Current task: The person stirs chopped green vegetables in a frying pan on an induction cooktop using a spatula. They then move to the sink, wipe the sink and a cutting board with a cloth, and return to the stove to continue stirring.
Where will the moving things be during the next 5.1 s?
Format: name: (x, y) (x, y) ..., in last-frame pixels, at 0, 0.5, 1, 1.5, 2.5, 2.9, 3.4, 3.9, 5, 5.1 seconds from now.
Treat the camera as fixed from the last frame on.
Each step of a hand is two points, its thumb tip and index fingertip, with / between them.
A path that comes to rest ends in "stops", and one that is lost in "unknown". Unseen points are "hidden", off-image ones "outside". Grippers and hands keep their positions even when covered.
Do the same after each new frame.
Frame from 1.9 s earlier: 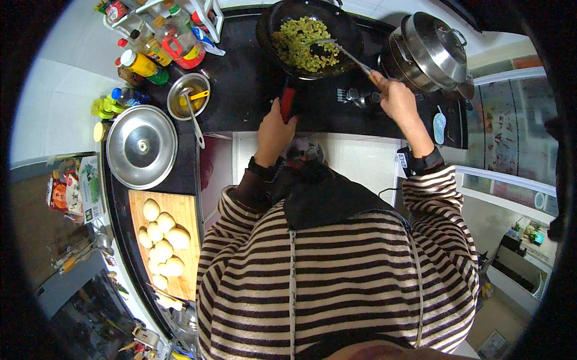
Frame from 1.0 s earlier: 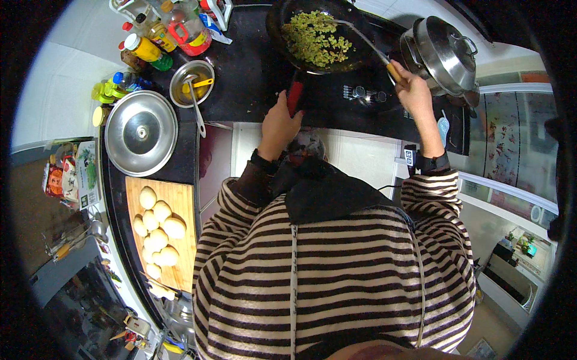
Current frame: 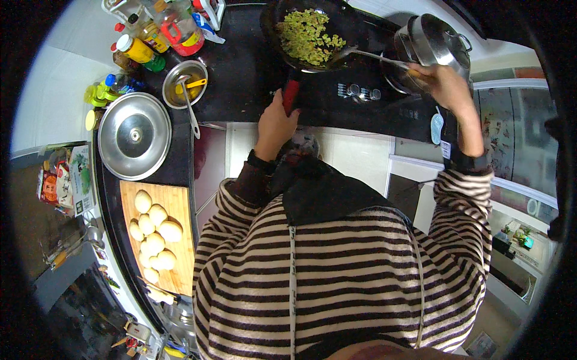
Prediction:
metal spatula with wooden handle: (379, 58) (378, 39) (395, 45) (349, 30) (341, 51) (354, 40) (355, 39) (353, 45) (336, 31) (332, 27)
right hand: (422, 77)/(407, 64) (424, 47)/(408, 38) (444, 52)/(427, 38) (390, 53)/(375, 36) (373, 61)/(360, 65) (376, 69)/(372, 58) (378, 75)/(376, 54) (376, 79)/(377, 60) (345, 69)/(347, 47) (339, 63)/(341, 41)

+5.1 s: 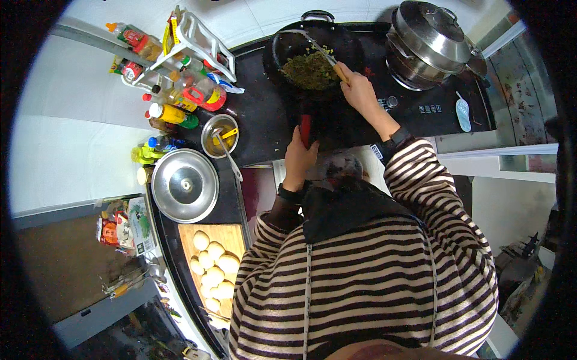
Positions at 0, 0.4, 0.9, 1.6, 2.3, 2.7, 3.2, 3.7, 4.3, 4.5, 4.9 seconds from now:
metal spatula with wooden handle: (325, 54) (350, 68) (348, 84) (348, 98) stops
black wok with red handle: (311, 58) (313, 58) (314, 57) (318, 56) (324, 57) stops
left hand: (317, 142)/(297, 124) (316, 141)/(296, 124) (315, 141)/(296, 124) (306, 144)/(292, 128) (290, 140)/(272, 127) (315, 180)/(297, 179) (355, 188)/(351, 172) (349, 210)/(342, 197) (359, 219)/(353, 210) (370, 243)/(366, 236) (381, 291)/(379, 284)
right hand: (345, 84)/(339, 64) (392, 88)/(372, 69) (369, 117)/(363, 94) (365, 110)/(358, 99) (425, 105)/(424, 103) (461, 106)/(474, 109) (458, 108)/(470, 110) (460, 104)/(473, 107) (401, 189)/(394, 185) (397, 184)/(391, 183) (396, 167)/(392, 167)

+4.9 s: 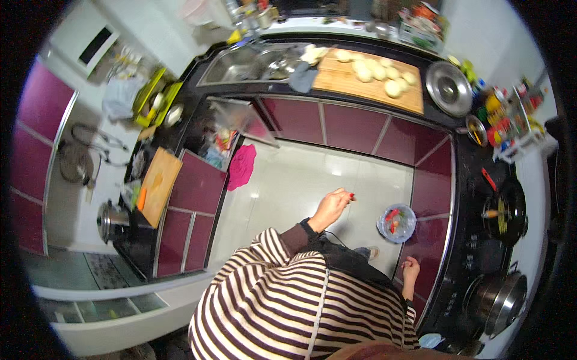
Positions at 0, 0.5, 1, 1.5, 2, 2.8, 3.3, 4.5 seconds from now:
peeled carrot: (142, 198) (142, 198) (142, 198) (142, 198) (142, 198) (142, 198) (150, 210) (159, 231)
stained wooden cutting board with metal handle: (159, 186) (159, 186) (159, 186) (159, 186) (159, 186) (159, 186) (159, 186) (164, 169)
left hand: (347, 195)/(350, 197) (227, 198)/(222, 185) (208, 173)/(200, 159) (204, 120)/(199, 114) (160, 78)/(160, 77) (154, 160)/(148, 162) (158, 208)/(151, 210) (163, 227)/(164, 229)
right hand: (406, 259)/(406, 255) (320, 215)/(318, 210) (330, 167)/(328, 166) (305, 131)/(303, 130) (287, 114)/(287, 112) (277, 107)/(278, 108) (265, 120)/(265, 121) (180, 155)/(184, 156)

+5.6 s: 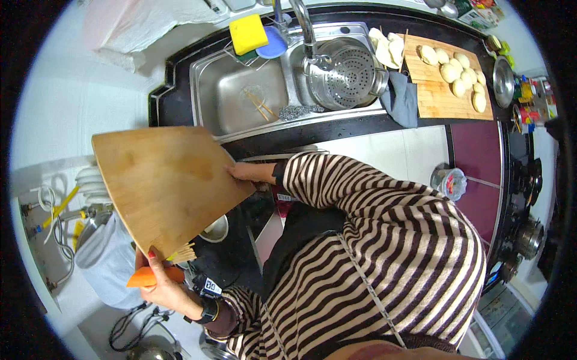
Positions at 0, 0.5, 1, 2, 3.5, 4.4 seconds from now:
peeled carrot: (153, 276) (133, 266) (138, 267) (156, 287) (149, 285) (107, 274)
stained wooden cutting board with metal handle: (171, 184) (159, 185) (158, 184) (136, 211) (132, 203) (124, 200)
pale yellow dishcloth: (387, 48) (387, 48) (392, 51) (172, 101) (224, 48) (225, 147)
left hand: (148, 252)/(140, 246) (127, 243)/(123, 239) (133, 247)/(130, 249) (168, 265)/(160, 264) (155, 264)/(153, 263) (142, 225)/(124, 227)
right hand: (223, 169)/(224, 171) (220, 176)/(226, 172) (390, 53)/(392, 42) (182, 103)/(175, 93) (223, 59)/(228, 58) (135, 188)/(101, 199)

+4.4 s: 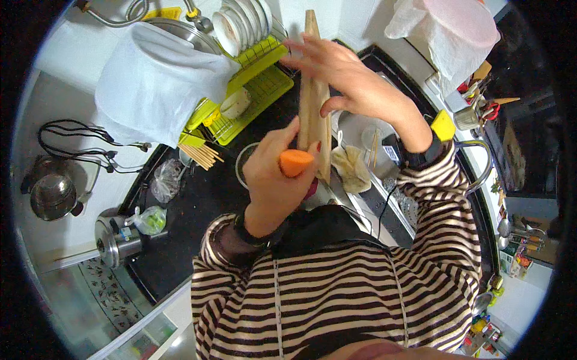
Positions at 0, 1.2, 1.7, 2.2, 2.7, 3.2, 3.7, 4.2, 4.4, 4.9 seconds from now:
peeled carrot: (295, 163) (250, 169) (251, 167) (277, 136) (396, 177) (481, 172) (474, 149) (483, 163) stops
stained wooden cutting board with metal handle: (314, 99) (344, 36) (331, 31) (330, 37) stops
pair of wooden chopsticks: (457, 222) (457, 222) (457, 222) (457, 222) (457, 222) (457, 222) (462, 210) (468, 195) (458, 220) (458, 220)
left hand: (315, 147)/(297, 119) (268, 152)/(260, 138) (267, 154)/(261, 142) (285, 124)/(286, 119) (380, 165)/(386, 155) (353, 145)/(361, 155) (390, 171)/(388, 176) (421, 195)/(425, 190) (427, 223)/(431, 220) (424, 267)/(429, 266)
right hand: (329, 109)/(303, 62) outside outside (295, 121)/(291, 109) (394, 200)/(383, 195) (480, 173)/(476, 185) (471, 154)/(476, 163) (467, 206)/(466, 203) (421, 266)/(419, 265) (395, 299)/(393, 297)

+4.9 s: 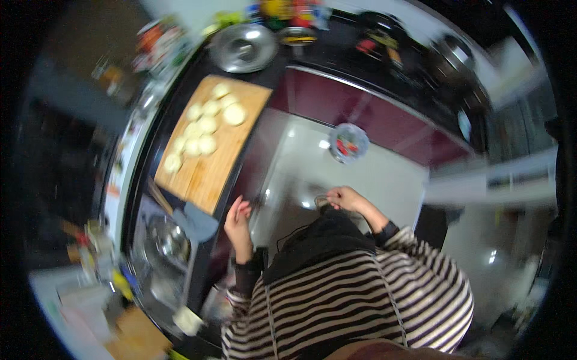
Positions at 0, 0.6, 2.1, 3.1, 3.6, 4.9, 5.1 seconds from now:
white plate with bear print: hidden hidden outside (261, 146) (351, 58) (413, 29) (401, 19)
left hand: (244, 211)/(242, 198) (210, 301)/(210, 281) outside (242, 176)/(244, 160) (340, 66)/(339, 61) (402, 22)/(399, 23) (388, 13)/(385, 13)
right hand: (331, 198)/(330, 197) (360, 134)/(358, 135) (262, 239)/(267, 233) (423, 192)/(421, 190) (448, 165)/(447, 161) unknown

